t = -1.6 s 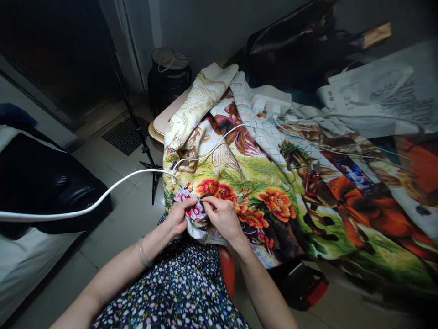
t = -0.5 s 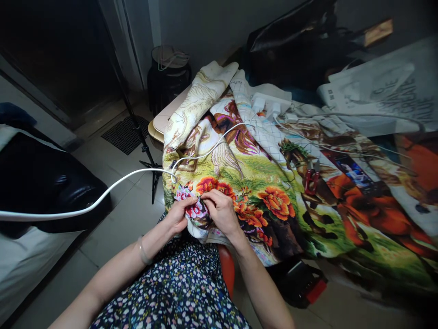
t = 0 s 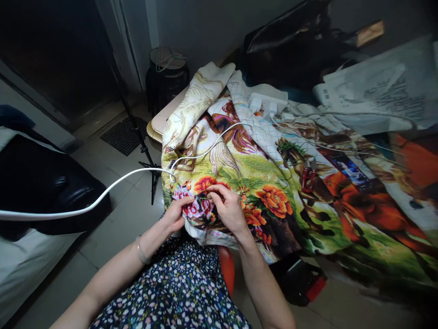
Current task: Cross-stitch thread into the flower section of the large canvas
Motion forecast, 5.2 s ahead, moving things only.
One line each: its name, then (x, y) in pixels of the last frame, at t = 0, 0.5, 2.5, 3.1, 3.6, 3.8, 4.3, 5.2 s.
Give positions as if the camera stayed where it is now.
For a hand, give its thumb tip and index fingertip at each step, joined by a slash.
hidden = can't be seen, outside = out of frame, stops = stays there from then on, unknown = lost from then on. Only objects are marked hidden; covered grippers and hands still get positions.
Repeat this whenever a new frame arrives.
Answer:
needle with embroidery thread: (205, 193) (207, 192) hidden (200, 200) stops
right hand: (212, 193)/(205, 191) (212, 192)/(207, 192) (174, 235)/(170, 237) (205, 202)/(199, 200) (204, 201)/(197, 200) (202, 200)/(197, 203) stops

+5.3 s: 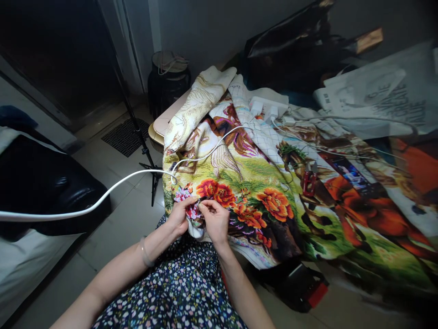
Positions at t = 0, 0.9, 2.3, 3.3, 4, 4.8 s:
right hand: (201, 204)/(199, 205) (200, 205)/(198, 205) (201, 198)/(201, 196) (205, 204)/(200, 203) stops

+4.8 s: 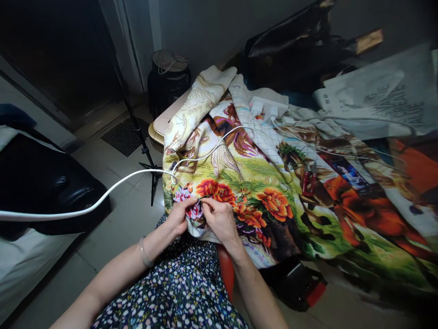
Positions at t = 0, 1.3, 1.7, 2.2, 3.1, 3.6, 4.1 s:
left hand: (198, 198)/(196, 195) (199, 198)/(196, 197) (199, 198)/(196, 196) (200, 199)/(196, 194) (200, 199)/(196, 193) (200, 199)/(197, 195) (189, 199)/(189, 200)
right hand: (206, 202)/(197, 201) (199, 205)/(198, 206) (200, 204)/(198, 205) (207, 202)/(200, 202) (204, 200)/(201, 203) (206, 200)/(199, 200) (180, 226)/(174, 229)

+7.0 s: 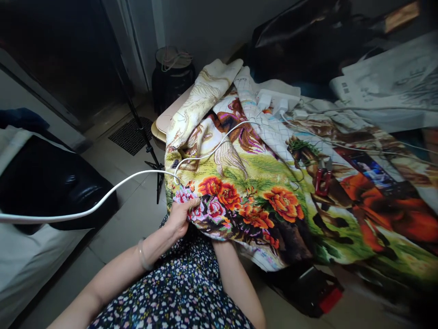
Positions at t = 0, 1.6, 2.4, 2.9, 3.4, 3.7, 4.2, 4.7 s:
needle with embroidery thread: hidden hidden hidden hidden hidden (200, 224) (242, 190) (203, 202)

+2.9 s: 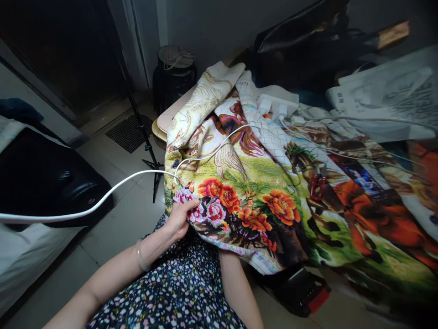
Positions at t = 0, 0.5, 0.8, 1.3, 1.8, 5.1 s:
needle with embroidery thread: hidden hidden (199, 225) (242, 191) (202, 203) hidden

